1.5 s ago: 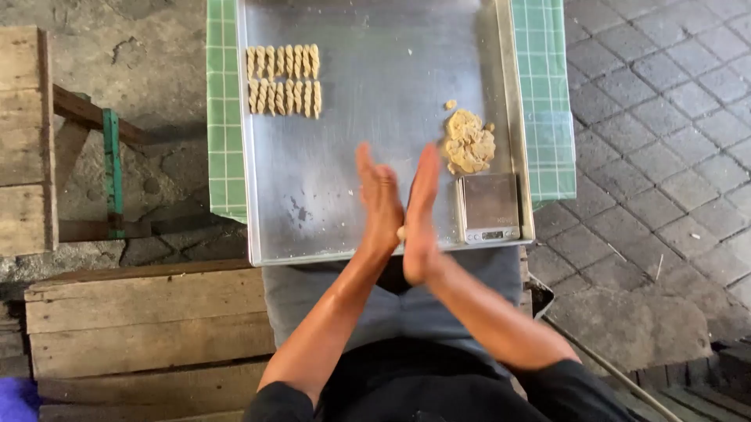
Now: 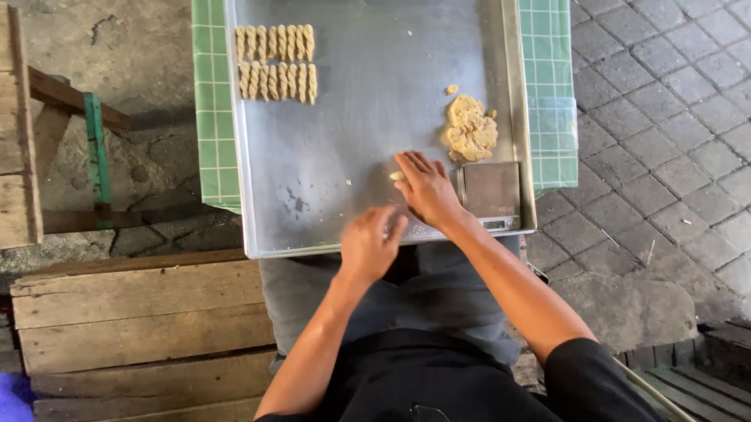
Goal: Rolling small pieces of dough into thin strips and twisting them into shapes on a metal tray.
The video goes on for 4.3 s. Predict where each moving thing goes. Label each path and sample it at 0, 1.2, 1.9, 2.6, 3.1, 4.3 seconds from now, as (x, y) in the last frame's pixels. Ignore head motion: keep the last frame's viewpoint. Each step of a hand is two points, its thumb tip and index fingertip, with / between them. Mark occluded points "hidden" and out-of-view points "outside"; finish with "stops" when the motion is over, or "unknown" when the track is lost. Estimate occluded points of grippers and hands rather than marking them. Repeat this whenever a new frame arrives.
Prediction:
small piece of dough: (399, 176) hidden hidden (383, 115) hidden hidden
left hand: (408, 221)/(397, 209) (414, 233)/(397, 237) (411, 230)/(396, 231) stops
right hand: (397, 187)/(397, 159) (353, 153)/(378, 113) (349, 99)/(375, 59) (360, 72)/(383, 30) (343, 62)/(375, 20) (347, 108)/(383, 62)

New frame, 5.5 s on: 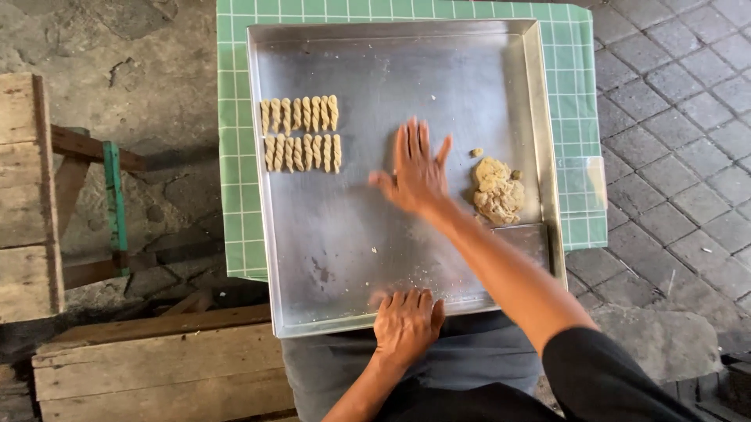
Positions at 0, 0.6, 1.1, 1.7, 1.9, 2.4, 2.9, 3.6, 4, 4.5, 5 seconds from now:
small piece of dough: hidden hidden (393, 145) (403, 171) (406, 180) (415, 203) (410, 253) (415, 268) stops
left hand: (441, 299)/(425, 300) (442, 300)/(424, 305) (441, 299)/(424, 305) (442, 301)/(425, 307) (442, 300)/(426, 305) (445, 307)/(431, 295) (415, 259)/(400, 240) (418, 268)/(415, 265) (413, 267)/(414, 270) (408, 266)/(407, 262) (413, 271)/(411, 265)
right hand: (370, 174)/(403, 123) (366, 122)/(403, 80) (367, 101)/(400, 60) (367, 120)/(400, 76) (366, 136)/(397, 89) (419, 214)/(438, 175) (416, 260)/(413, 254) (416, 274)/(416, 261) (419, 270)/(417, 264) (422, 267)/(421, 263) (417, 274)/(416, 263)

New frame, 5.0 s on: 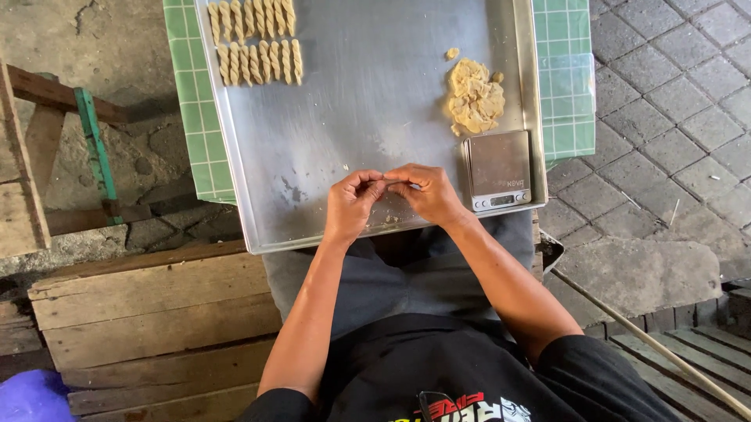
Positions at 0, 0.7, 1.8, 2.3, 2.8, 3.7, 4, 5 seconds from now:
left hand: (384, 183)/(383, 177) (389, 177)/(387, 174) (373, 172)/(379, 179) (365, 168)/(371, 172) (391, 182)/(393, 185) (388, 188)/(389, 193) (392, 191)/(388, 186) (377, 181)/(379, 185)
right hand: (388, 186)/(386, 174) (392, 181)/(391, 177) (399, 172)/(397, 176) (396, 177)/(395, 179) (393, 190)/(393, 180) (389, 187)/(384, 183) (389, 189)/(385, 185) (395, 180)/(392, 175)

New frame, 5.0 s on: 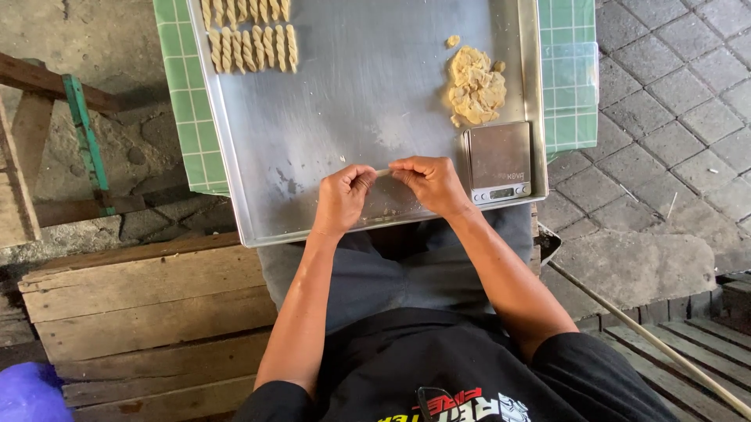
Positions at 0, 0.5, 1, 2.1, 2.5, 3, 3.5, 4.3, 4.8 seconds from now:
left hand: (375, 173)/(377, 177) (369, 171)/(371, 171) (380, 182)/(374, 167) (384, 179)/(383, 175) (383, 177)/(382, 176) (387, 185)/(381, 172) (383, 177)/(384, 176) stops

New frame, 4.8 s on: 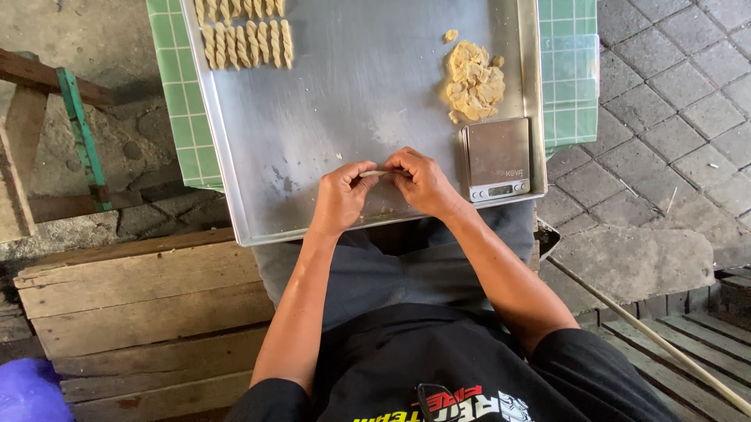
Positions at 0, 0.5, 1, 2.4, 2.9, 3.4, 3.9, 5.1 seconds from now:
small piece of dough: (380, 173) (384, 173) (383, 174) (399, 186) (402, 163) (390, 141) (383, 98) (372, 104)
left hand: (377, 174)/(375, 165) (378, 174)/(378, 176) (389, 181)/(377, 164) (397, 191)/(394, 188) (388, 169)/(385, 170) (371, 144)/(375, 142) (365, 103)/(367, 93) (355, 110)/(361, 93)
right hand: (386, 174)/(383, 169) (387, 176)/(387, 168) (386, 181)/(383, 172) (408, 192)/(407, 183) (408, 168)/(414, 159) (409, 144)/(412, 136) (399, 98)/(399, 87) (381, 99)/(379, 93)

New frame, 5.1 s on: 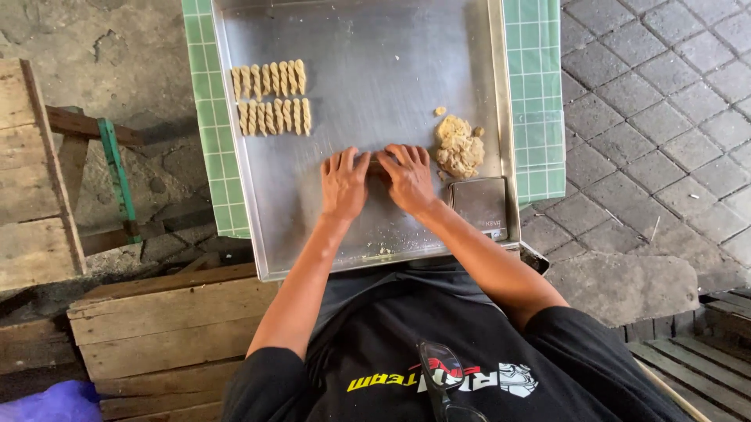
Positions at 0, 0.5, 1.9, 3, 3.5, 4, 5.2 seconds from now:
small piece of dough: (375, 168) (382, 187) (387, 174) hidden hidden (383, 154) hidden
left hand: (361, 171)/(367, 157) (384, 193)/(388, 192) (379, 174)/(380, 167) (374, 199)/(380, 165) (371, 195)/(374, 154) (391, 195)/(377, 155) (378, 193)/(378, 144)
right hand: (382, 165)/(381, 161) (385, 194)/(383, 191) (396, 173)/(388, 172) (386, 195)/(381, 164) (377, 191)/(381, 154) (377, 205)/(388, 160) (372, 191)/(384, 145)

